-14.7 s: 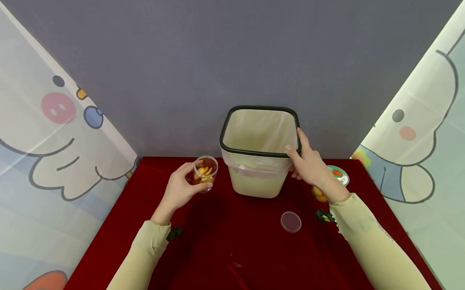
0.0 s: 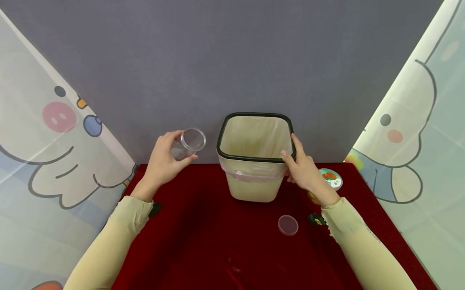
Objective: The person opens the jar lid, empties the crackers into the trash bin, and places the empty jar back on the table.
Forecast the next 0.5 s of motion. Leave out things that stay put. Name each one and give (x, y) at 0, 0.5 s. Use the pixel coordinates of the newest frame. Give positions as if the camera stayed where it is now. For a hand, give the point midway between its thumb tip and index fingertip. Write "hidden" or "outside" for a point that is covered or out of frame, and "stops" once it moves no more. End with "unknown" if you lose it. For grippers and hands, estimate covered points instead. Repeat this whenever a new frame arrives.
small clear plastic jar: (188, 143) (184, 157)
left hand: (188, 146) (184, 159)

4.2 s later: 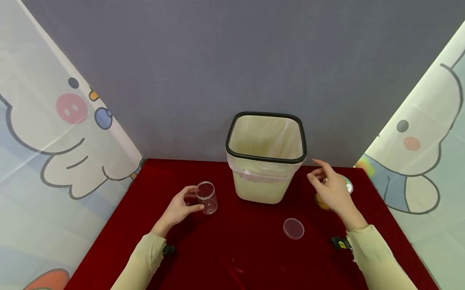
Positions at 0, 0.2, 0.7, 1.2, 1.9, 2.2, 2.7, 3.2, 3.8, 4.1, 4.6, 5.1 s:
cracker jar with printed lid: (334, 191) (334, 191) (333, 191) (332, 191) (333, 191) (333, 192) (324, 198) (309, 207) (281, 223) (270, 226) stops
left hand: (198, 200) (195, 200) (190, 193) (196, 196) (226, 218) (238, 225) (244, 228) (245, 226) (251, 226) (256, 229) (260, 232) (268, 231)
right hand: (314, 168) (320, 173) (342, 184) (339, 188) (344, 190) (340, 191) (330, 199) (313, 209) (282, 225) (271, 230) (270, 228) (269, 225)

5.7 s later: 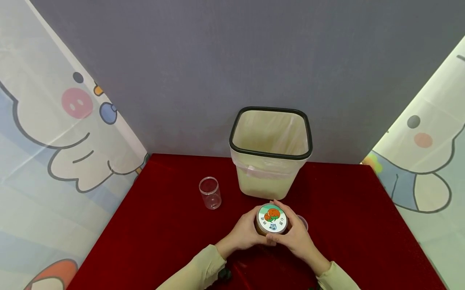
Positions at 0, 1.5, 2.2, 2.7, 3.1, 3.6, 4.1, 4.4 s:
left hand: (275, 228) (271, 221) (270, 221) (267, 218) (268, 219) (269, 220) (270, 221) (273, 221)

